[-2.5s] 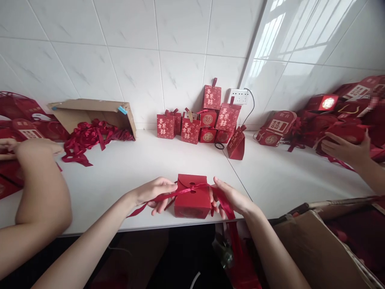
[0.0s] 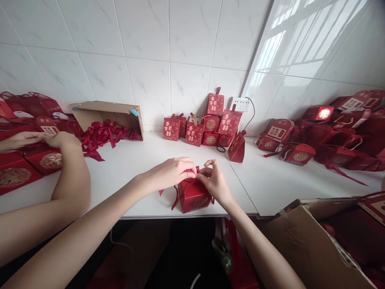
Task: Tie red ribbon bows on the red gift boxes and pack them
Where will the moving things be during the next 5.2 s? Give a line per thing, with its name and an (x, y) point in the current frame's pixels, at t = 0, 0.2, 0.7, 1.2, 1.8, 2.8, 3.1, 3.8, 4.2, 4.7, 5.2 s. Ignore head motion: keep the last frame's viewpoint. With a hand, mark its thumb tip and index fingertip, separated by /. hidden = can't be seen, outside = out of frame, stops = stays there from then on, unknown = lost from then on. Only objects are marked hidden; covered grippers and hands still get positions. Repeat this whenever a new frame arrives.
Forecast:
red satin ribbon: (196, 174) (195, 175) (195, 170) (189, 176) (193, 177) (197, 178) (197, 179) (199, 182) stops
left hand: (194, 174)/(195, 179) (195, 170)/(196, 175) (196, 168)/(198, 174) (194, 167)/(192, 169) (191, 174)/(190, 174) (194, 174)/(191, 180) (194, 175)/(191, 180) (191, 186)/(185, 191) (190, 187)/(189, 186) (186, 183)/(184, 188) (191, 184)/(188, 190)
right hand: (196, 173)/(201, 168) (195, 176)/(195, 174) (194, 178)/(192, 178) (194, 180)/(192, 178) (193, 178)/(199, 178) (203, 176)/(202, 177) (203, 181)/(200, 184) (213, 179)/(213, 187) (201, 185)/(208, 192) (209, 186)/(211, 189) (206, 176)/(214, 192)

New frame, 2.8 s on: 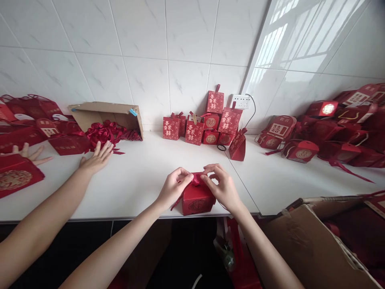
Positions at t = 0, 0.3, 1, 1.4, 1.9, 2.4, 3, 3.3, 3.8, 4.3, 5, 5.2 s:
red satin ribbon: (197, 178) (196, 179) (198, 182) (195, 182) (197, 181) (197, 182) (199, 184) (194, 185) (200, 186) (201, 184) stops
left hand: (193, 174)/(190, 180) (193, 175)/(190, 180) (190, 186)/(184, 191) (189, 187)/(188, 186) (185, 183)/(183, 188) (190, 184)/(187, 190) (189, 187)/(183, 189) (187, 188)/(185, 190) (195, 184)/(194, 187) stops
right hand: (202, 175)/(202, 177) (202, 181)/(199, 184) (212, 179)/(212, 187) (201, 185)/(208, 192) (209, 186)/(211, 188) (205, 176)/(213, 192) (210, 168)/(213, 174) (188, 178)/(188, 182) (197, 163)/(198, 169) (211, 184)/(206, 187) (207, 183)/(205, 178) (210, 183)/(205, 180)

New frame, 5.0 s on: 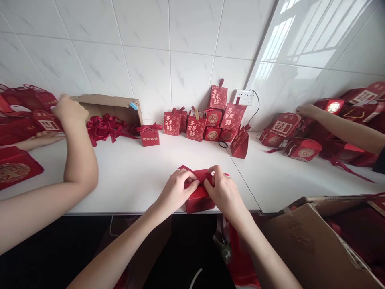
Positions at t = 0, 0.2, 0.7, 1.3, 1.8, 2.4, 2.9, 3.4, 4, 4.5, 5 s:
left hand: (196, 181)/(196, 185) (196, 181)/(196, 184) (196, 181)/(196, 184) (197, 180)/(196, 184) (196, 181)/(196, 184) (196, 180)/(197, 183) (197, 181)/(197, 184) (200, 181)/(201, 183) (194, 180)/(186, 190) (196, 182)/(188, 193) (193, 183)/(184, 191)
right hand: (209, 180)/(207, 175) (212, 180)/(208, 176) (211, 178)/(212, 183) (210, 180)/(211, 178) (212, 178)/(209, 180) (209, 182)/(206, 176) (210, 169)/(211, 176) (188, 159)/(188, 163) (215, 181)/(213, 183) (211, 172)/(219, 189) (215, 176)/(220, 185)

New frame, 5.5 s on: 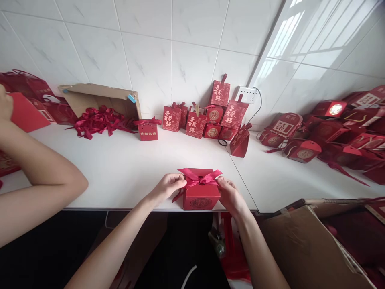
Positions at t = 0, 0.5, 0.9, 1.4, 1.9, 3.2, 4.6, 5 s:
left hand: (187, 181)/(176, 187) (190, 164)/(190, 170) (191, 160)/(188, 168) (197, 168)/(198, 166) (199, 180)/(197, 183) (199, 183)/(197, 186) (188, 180)/(181, 193) (186, 178)/(183, 182)
right hand: (218, 177)/(219, 187) (213, 162)/(210, 167) (209, 161)/(207, 169) (217, 162)/(215, 169) (197, 162)/(202, 171) (214, 184)/(210, 189) (216, 178)/(219, 192) (224, 175)/(221, 189)

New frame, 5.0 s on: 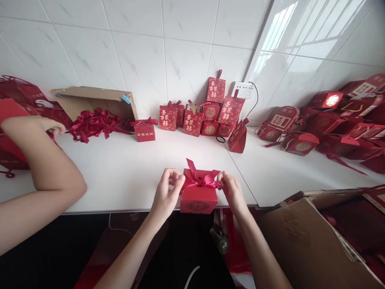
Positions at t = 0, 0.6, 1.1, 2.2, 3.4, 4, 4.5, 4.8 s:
red gift box with gold emblem: (199, 193) (200, 194) (200, 194) (202, 192) (203, 193) (190, 187) (194, 186) (197, 184)
red satin ribbon: (200, 181) (204, 178) (205, 179) (202, 180) (203, 179) (189, 178) (193, 177) (197, 176)
left hand: (184, 176)/(181, 181) (197, 180)/(199, 183) (198, 181)/(199, 185) (188, 176)/(180, 188) (195, 187)/(186, 181) (173, 166)/(177, 167) (181, 172)/(191, 171) (184, 166)/(192, 170)
right hand: (221, 171)/(220, 185) (209, 157)/(211, 166) (207, 154)/(210, 161) (218, 178)/(226, 193) (229, 178)/(223, 186) (193, 222)/(200, 207) (199, 208)/(193, 207) (202, 211)/(195, 210)

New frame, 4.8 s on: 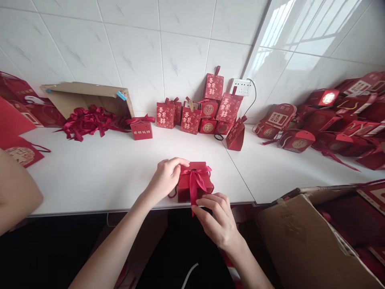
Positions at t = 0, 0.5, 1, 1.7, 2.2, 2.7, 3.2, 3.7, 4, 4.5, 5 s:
left hand: (181, 165)/(190, 168) (195, 172)/(194, 174) (198, 174)/(195, 173) (183, 167)/(174, 179) (181, 169)/(180, 171) (187, 174)/(181, 178) (190, 163)/(183, 170) (194, 164)/(184, 171) (190, 164)/(188, 165) (180, 166)/(177, 167) (178, 164)/(176, 164)
right hand: (200, 210)/(193, 208) (199, 221)/(203, 219) (203, 204)/(198, 203) (206, 164)/(214, 178) (207, 167)/(211, 180) stops

